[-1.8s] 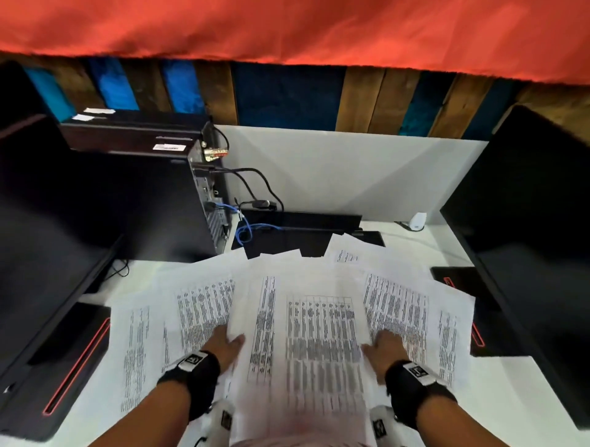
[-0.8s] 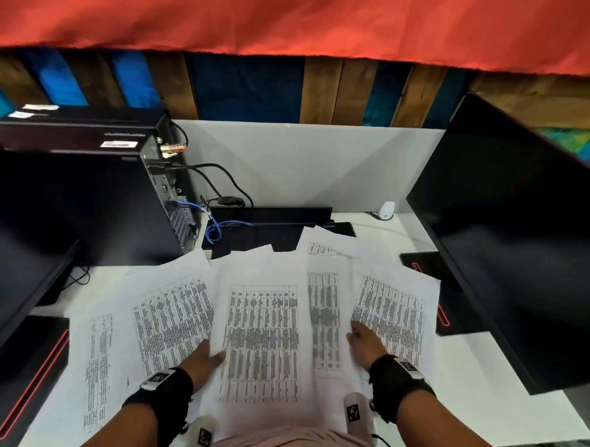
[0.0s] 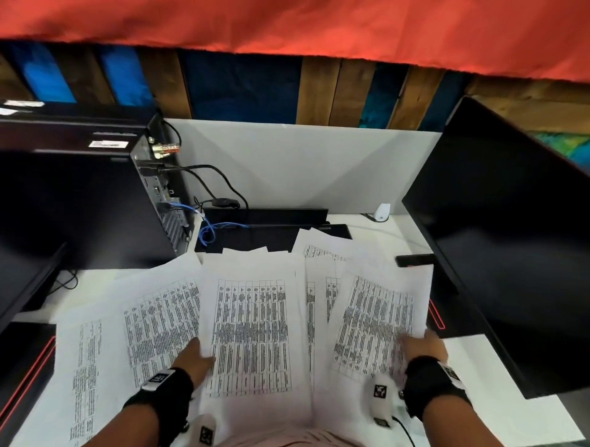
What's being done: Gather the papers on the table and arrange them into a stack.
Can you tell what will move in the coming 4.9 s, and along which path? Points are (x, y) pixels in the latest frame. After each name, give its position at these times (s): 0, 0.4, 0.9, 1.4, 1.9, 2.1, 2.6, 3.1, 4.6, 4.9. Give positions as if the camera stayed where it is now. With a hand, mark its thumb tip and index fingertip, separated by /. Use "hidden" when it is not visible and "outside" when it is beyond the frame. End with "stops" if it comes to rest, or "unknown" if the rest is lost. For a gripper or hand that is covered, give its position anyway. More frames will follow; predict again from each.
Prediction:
stack of white printed papers: (263, 341) (254, 335) (266, 333) (272, 329) (289, 329) (292, 328) (291, 327) (295, 325) (290, 328) (288, 337)
left hand: (213, 356)/(200, 343) (211, 353)/(202, 340) (214, 321)/(206, 329) (234, 354)/(220, 340) (227, 335)/(228, 336) (143, 356)/(120, 357) (165, 354)/(150, 362) (166, 269)/(161, 245) (254, 322)/(231, 307) (247, 326)/(239, 305)
right hand: (401, 337)/(410, 340) (429, 224)/(433, 230) (317, 315)/(325, 304) (338, 319)/(354, 319) (323, 347)/(337, 334) (328, 341)/(349, 327) (327, 344)/(345, 335) (323, 343)/(351, 328) (346, 302)/(336, 311) (328, 341)/(337, 328)

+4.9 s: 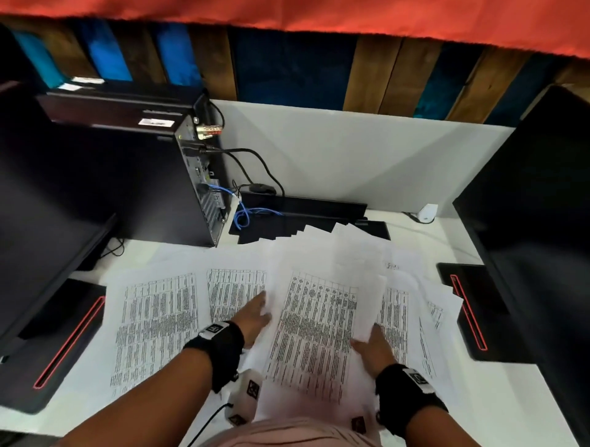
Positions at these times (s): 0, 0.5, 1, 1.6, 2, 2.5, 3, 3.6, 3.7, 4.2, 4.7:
stack of white printed papers: (312, 332) (309, 334) (308, 333) (302, 334) (300, 317) (311, 330) (307, 333) (306, 332) (303, 335) (298, 336) (295, 334)
left hand: (272, 315)/(266, 292) (135, 354)/(96, 357) (190, 325)/(160, 321) (138, 232)/(146, 228) (234, 291)/(232, 275) (257, 311)/(238, 296) (233, 328)/(220, 312) (239, 322)/(237, 311) (235, 316)/(235, 310) (159, 330)/(101, 339) (192, 338)/(165, 332)
right hand: (352, 342)/(363, 330) (354, 342)/(368, 330) (353, 343)/(374, 329) (353, 345)/(366, 332) (361, 326)/(374, 325) (348, 342)/(372, 325) (348, 343)/(368, 327) (348, 341)/(355, 324) (343, 342)/(348, 327) (335, 340)/(342, 330) (336, 341)/(343, 331)

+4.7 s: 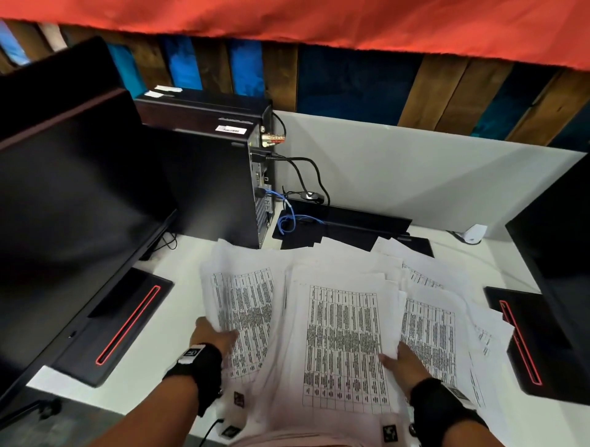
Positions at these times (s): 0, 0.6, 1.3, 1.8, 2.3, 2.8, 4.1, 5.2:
stack of white printed papers: (336, 343) (344, 345) (329, 341) (324, 343) (328, 344) (330, 343) (330, 340) (320, 335)
left hand: (238, 334)/(213, 325) (252, 252)/(246, 244) (308, 338)/(275, 313) (274, 320)/(266, 320) (269, 300)/(264, 309) (285, 336)/(261, 315) (280, 327)/(263, 311) (288, 304)/(268, 307)
right hand: (377, 354)/(383, 346) (377, 355)/(381, 347) (382, 333)/(393, 336) (372, 360)/(377, 340) (385, 348)/(381, 328) (461, 361)/(502, 375) (547, 246)/(560, 241) (380, 341)/(379, 325)

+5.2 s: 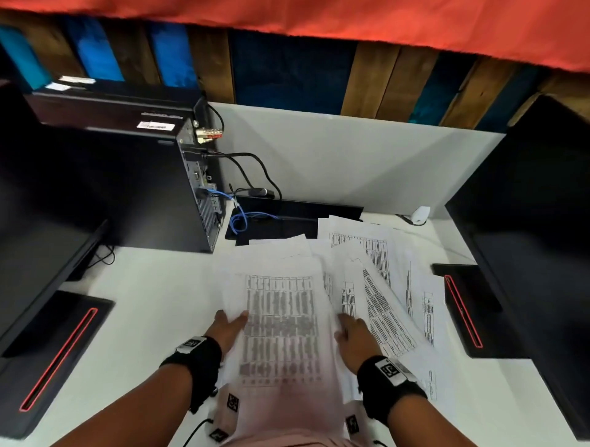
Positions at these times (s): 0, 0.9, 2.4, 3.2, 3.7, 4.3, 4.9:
stack of white printed papers: (281, 334) (288, 332) (289, 330) (288, 329) (280, 334) (296, 342) (298, 328)
left hand: (246, 308)/(226, 312) (247, 328)/(221, 316) (240, 323)/(222, 321) (240, 324)/(223, 320) (241, 315)/(224, 318) (242, 321)/(227, 318) (243, 328)/(226, 317)
right hand: (340, 331)/(339, 315) (380, 315)/(399, 309) (404, 322)/(419, 317) (416, 308)/(416, 305) (415, 253)/(418, 243) (325, 334)/(343, 324) (333, 318)/(346, 301)

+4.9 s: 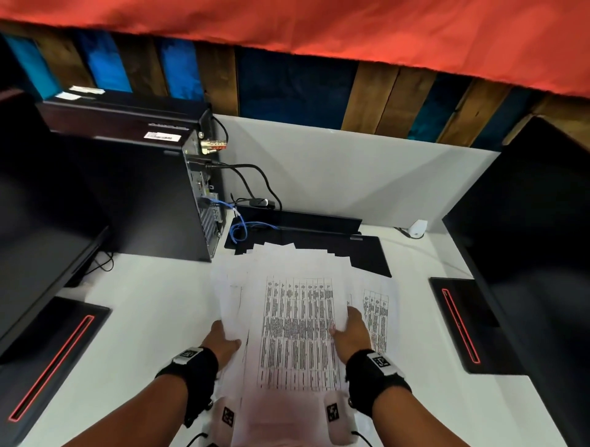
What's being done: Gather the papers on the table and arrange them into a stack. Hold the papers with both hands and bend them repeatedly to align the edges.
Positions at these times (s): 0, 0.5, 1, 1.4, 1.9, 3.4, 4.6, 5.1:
stack of white printed papers: (295, 339) (297, 337) (311, 336) (307, 336) (292, 338) (295, 343) (288, 345) (298, 338)
left hand: (240, 338)/(223, 327) (252, 330)/(217, 315) (279, 332)/(248, 304) (258, 340)/(243, 328) (243, 336)/(237, 318) (236, 304)/(231, 306) (250, 318)/(232, 316) (283, 335)/(270, 329)
right hand: (331, 329)/(343, 313) (377, 334)/(404, 334) (372, 326)/(372, 323) (386, 316)/(382, 311) (482, 238)/(483, 233) (356, 335)/(356, 341) (346, 340)/(345, 351) (336, 357)/(349, 330)

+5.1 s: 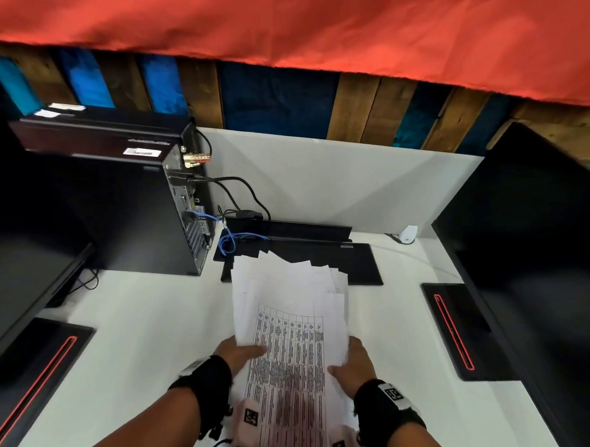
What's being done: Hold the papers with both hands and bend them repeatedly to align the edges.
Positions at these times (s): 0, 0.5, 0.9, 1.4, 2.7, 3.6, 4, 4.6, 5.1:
stack of white printed papers: (289, 352) (326, 304) (306, 282) (302, 304) (301, 305) (303, 308) stops
left hand: (273, 350)/(260, 343) (290, 329)/(283, 311) (264, 293)/(251, 259) (250, 308)/(249, 252) (244, 256)/(237, 237) (242, 244)/(240, 249) (250, 228)/(240, 240) (255, 225)/(240, 251) (256, 232)/(244, 252)
right hand: (328, 370)/(342, 341) (360, 330)/(359, 307) (357, 293)/(366, 266) (377, 315)/(372, 262) (382, 280)/(407, 236) (378, 272)/(373, 250) (368, 279)/(367, 267) (365, 295)/(370, 267) (367, 293)/(376, 264)

